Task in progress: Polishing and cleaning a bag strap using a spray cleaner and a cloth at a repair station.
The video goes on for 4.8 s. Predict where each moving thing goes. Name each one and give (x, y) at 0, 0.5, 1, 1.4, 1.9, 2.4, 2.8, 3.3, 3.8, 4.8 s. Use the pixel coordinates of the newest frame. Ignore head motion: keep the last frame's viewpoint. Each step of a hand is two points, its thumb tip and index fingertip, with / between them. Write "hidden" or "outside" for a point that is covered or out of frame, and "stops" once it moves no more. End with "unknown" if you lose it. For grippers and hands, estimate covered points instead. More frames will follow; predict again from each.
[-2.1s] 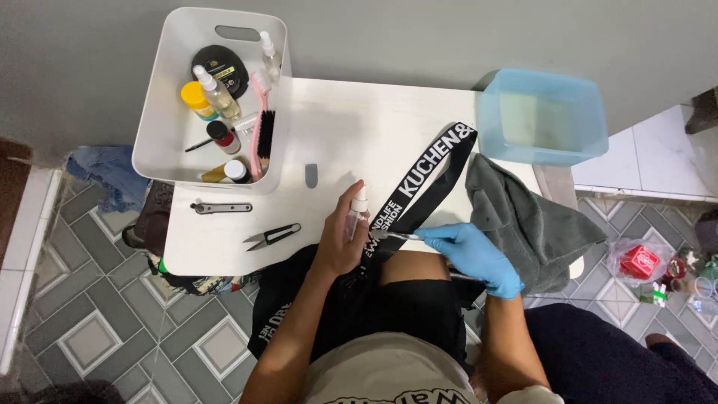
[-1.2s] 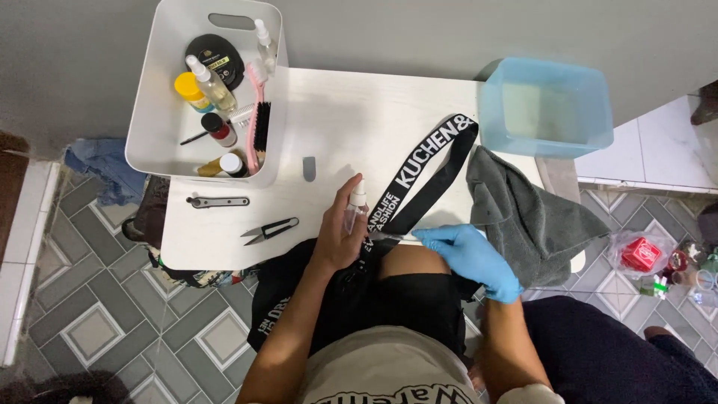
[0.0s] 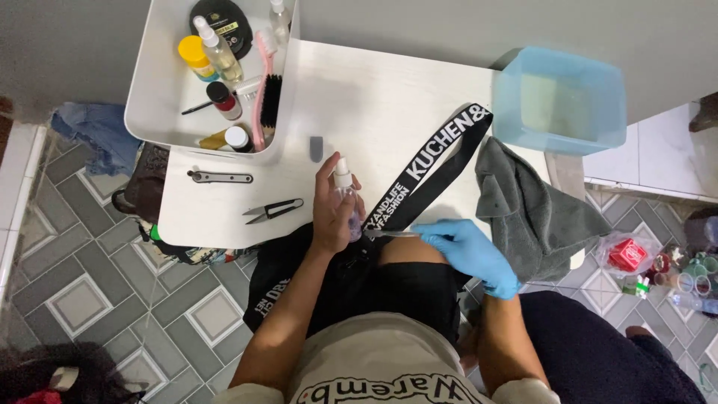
small clear spray bottle with pinkish liquid: (349, 202) (348, 204) (348, 204) (351, 204) (350, 203) (350, 199) (351, 197) (364, 167) (351, 126) (352, 113)
clear-handled toothbrush: (402, 233) (434, 194) (438, 189) (441, 179) (442, 191) (430, 213) (446, 169) (437, 172) (442, 160) (395, 111)
gray cleaning cloth: (533, 212) (533, 212) (533, 212) (533, 212) (533, 212) (533, 212) (533, 212) (533, 212) (533, 212) (515, 190)
left hand: (349, 195)/(334, 154) (353, 198)/(340, 156) (354, 197)/(343, 157) (354, 196)/(346, 158) (355, 196)/(346, 157) (356, 195)/(347, 156) (356, 193)/(348, 155) (379, 168)/(361, 125) (371, 128)/(347, 88) (369, 205)/(367, 176)
right hand: (435, 222)/(428, 213) (447, 212)/(442, 203) (443, 214)/(437, 205) (451, 204)/(448, 196) (451, 215)/(445, 205) (453, 218)/(446, 207) (455, 191)/(451, 177) (443, 188)/(440, 176) (440, 184)/(444, 167) (522, 204)/(516, 188)

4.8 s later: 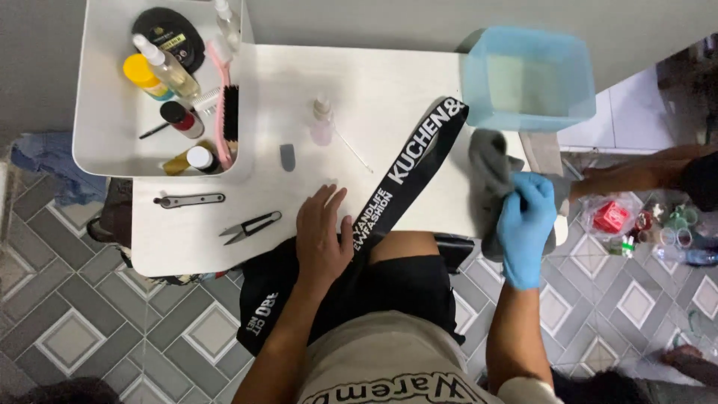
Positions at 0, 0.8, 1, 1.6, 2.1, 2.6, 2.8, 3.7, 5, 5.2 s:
black bag strap with white lettering: (394, 189) (394, 189) (394, 189) (394, 189) (394, 189) (394, 189) (397, 192) (420, 173) (335, 311) (354, 277)
gray cleaning cloth: (498, 185) (455, 188) (456, 199) (453, 184) (444, 195) (527, 194) (499, 202) (511, 201) stops
left hand: (351, 218)/(346, 188) (343, 213)/(342, 190) (342, 212)/(342, 187) (343, 212)/(343, 190) (342, 215)/(343, 187) (347, 213)/(348, 190) (372, 204)/(371, 182) (408, 144)/(417, 128) (224, 339)/(178, 326) (259, 316)/(252, 286)
right hand: (507, 199)/(499, 184) (439, 163)/(432, 151) (431, 196)/(415, 183) (417, 164)/(412, 148) (392, 211)/(384, 197) (557, 196)/(565, 177) (529, 199)/(529, 183) (434, 203)/(478, 171) (422, 220)/(402, 201) (446, 199)/(432, 183)

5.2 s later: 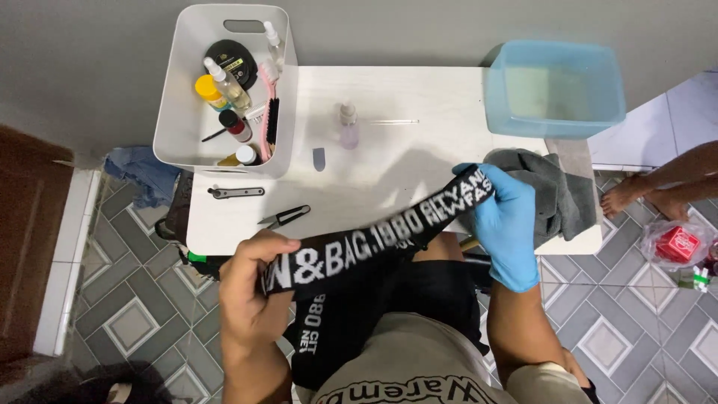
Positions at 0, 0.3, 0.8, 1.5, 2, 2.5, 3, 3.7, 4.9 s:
black bag strap with white lettering: (376, 241) (375, 214) (372, 204) (227, 263) (267, 285) (399, 128) (436, 169) (429, 226) (451, 198)
left hand: (292, 280)/(288, 247) (285, 242)/(283, 217) (281, 227)/(277, 202) (77, 287)/(66, 245) (194, 281)/(139, 224) (350, 33)/(383, 23) (428, 47)/(459, 45) (416, 240)/(417, 218) (374, 271)/(379, 252)
right hand: (467, 188)/(453, 173) (467, 169)/(451, 173) (462, 174)/(449, 177) (371, 255)/(363, 220) (364, 262)/(353, 242) (401, 295)/(380, 254) (430, 287)/(447, 242) (458, 251)/(460, 231) (548, 100)/(552, 76)

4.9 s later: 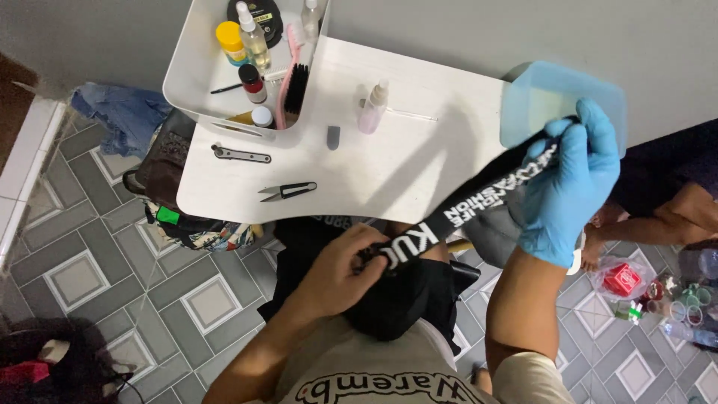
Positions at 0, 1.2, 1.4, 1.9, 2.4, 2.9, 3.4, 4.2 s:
black bag strap with white lettering: (471, 204) (423, 171) (427, 167) (423, 172) (424, 171) (422, 156) (413, 167) (450, 135)
small clear spray bottle with pinkish liquid: (372, 110) (372, 110) (372, 110) (372, 110) (372, 110) (372, 110) (372, 110) (406, 141)
left hand: (383, 265)/(389, 247) (362, 217)/(360, 222) (364, 213)/(360, 207) (354, 214)/(354, 206) (352, 207)/(353, 195) (361, 209)/(378, 203) (381, 215)/(378, 202) (382, 214)/(379, 198)
right hand: (579, 127)/(585, 106) (487, 119)/(485, 103) (491, 121)/(496, 102) (468, 150)/(468, 122) (464, 144)/(474, 122) (458, 121)/(462, 99) (404, 124)/(402, 106) (409, 133)/(425, 85)

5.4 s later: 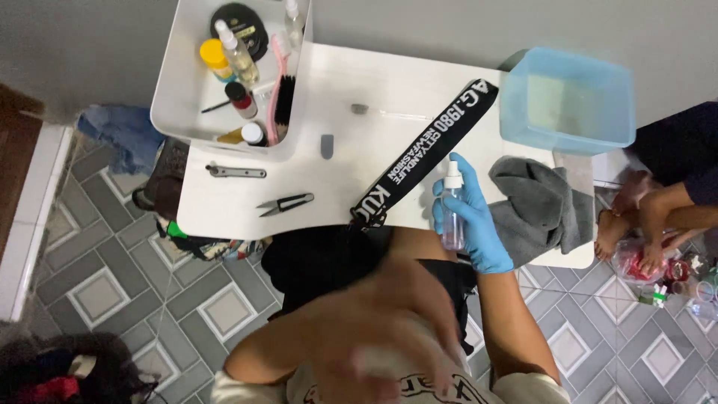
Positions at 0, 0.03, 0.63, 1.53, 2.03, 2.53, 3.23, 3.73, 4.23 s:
small clear spray bottle with pinkish liquid: (453, 210) (454, 211) (445, 182) (482, 115) (439, 175) (415, 200) (408, 111) (382, 119) (384, 120)
clear-handled toothbrush: (393, 113) (393, 113) (393, 113) (393, 113) (393, 113) (393, 113) (393, 113) (393, 113) (405, 101)
left hand: (402, 363)/(437, 354) (401, 379)/(439, 374) outside (346, 208)/(359, 205) (347, 202)/(361, 200) stops
right hand: (446, 203)/(454, 156) (447, 205)/(455, 157) (437, 187)/(439, 150) (485, 125)/(487, 93) (434, 180)/(434, 155) (411, 206)/(405, 183) (398, 116)/(401, 91) (391, 135)/(391, 83) (405, 118)/(399, 105)

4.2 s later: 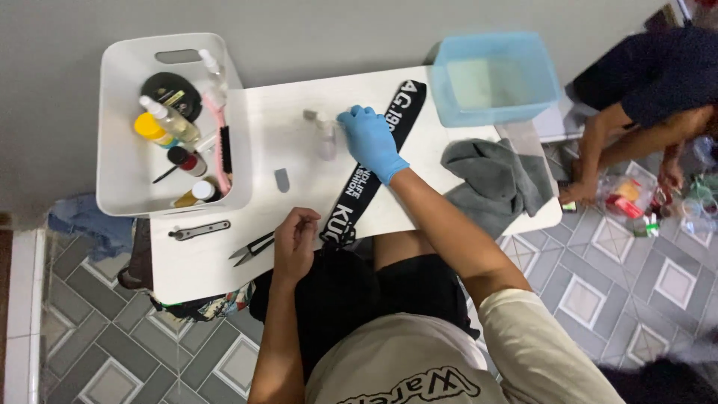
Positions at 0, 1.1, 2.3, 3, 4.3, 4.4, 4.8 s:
black bag strap with white lettering: (368, 177) (383, 157) stops
clear-handled toothbrush: (334, 118) (360, 201) (349, 218) (380, 164) (385, 167) (360, 208) (383, 178)
left hand: (309, 225)/(322, 221) (348, 232)/(344, 230) stops
right hand: (351, 129)/(342, 119) (389, 212)/(383, 207) (392, 210)/(379, 204) (409, 186)/(400, 175) (396, 214)/(382, 210) (394, 214)/(379, 210) (410, 175)/(402, 171)

